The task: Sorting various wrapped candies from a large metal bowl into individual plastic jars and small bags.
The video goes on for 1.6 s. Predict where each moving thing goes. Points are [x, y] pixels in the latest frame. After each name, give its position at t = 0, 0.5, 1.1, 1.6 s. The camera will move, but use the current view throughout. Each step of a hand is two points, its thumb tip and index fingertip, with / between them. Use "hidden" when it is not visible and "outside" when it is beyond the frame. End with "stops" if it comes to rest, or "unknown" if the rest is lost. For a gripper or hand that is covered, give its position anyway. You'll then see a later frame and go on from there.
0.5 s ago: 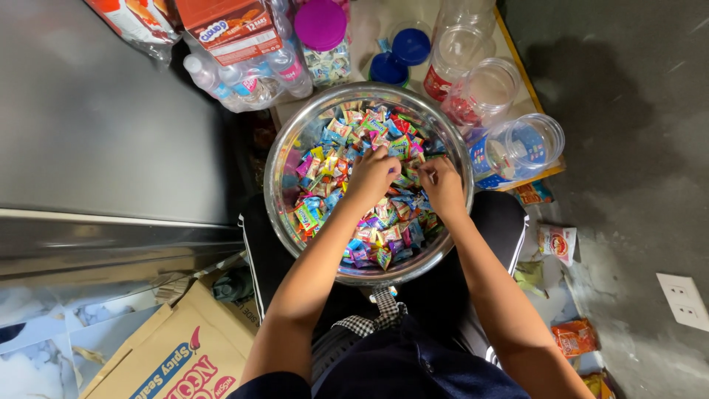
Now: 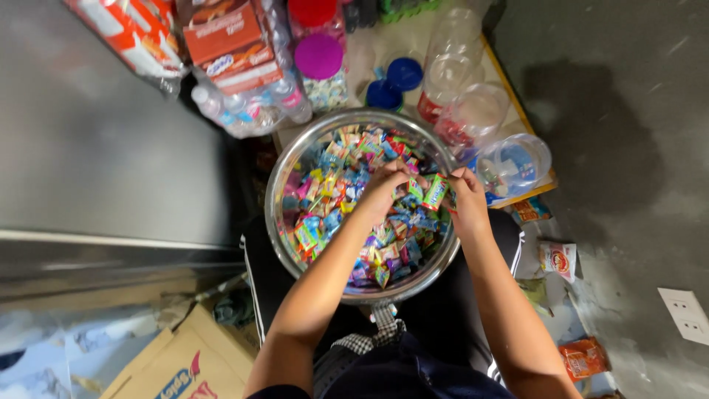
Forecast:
green wrapped candy: [415, 190] [467, 171] hidden hidden
green wrapped candy: [435, 192] [540, 183] hidden hidden
left hand: [410, 176]/[409, 178] [465, 136]/[468, 148] [551, 129]/[546, 118] [467, 132]/[465, 118]
right hand: [453, 174]/[454, 177] [562, 159]/[549, 159] [582, 131]/[576, 129] [547, 149]/[541, 150]

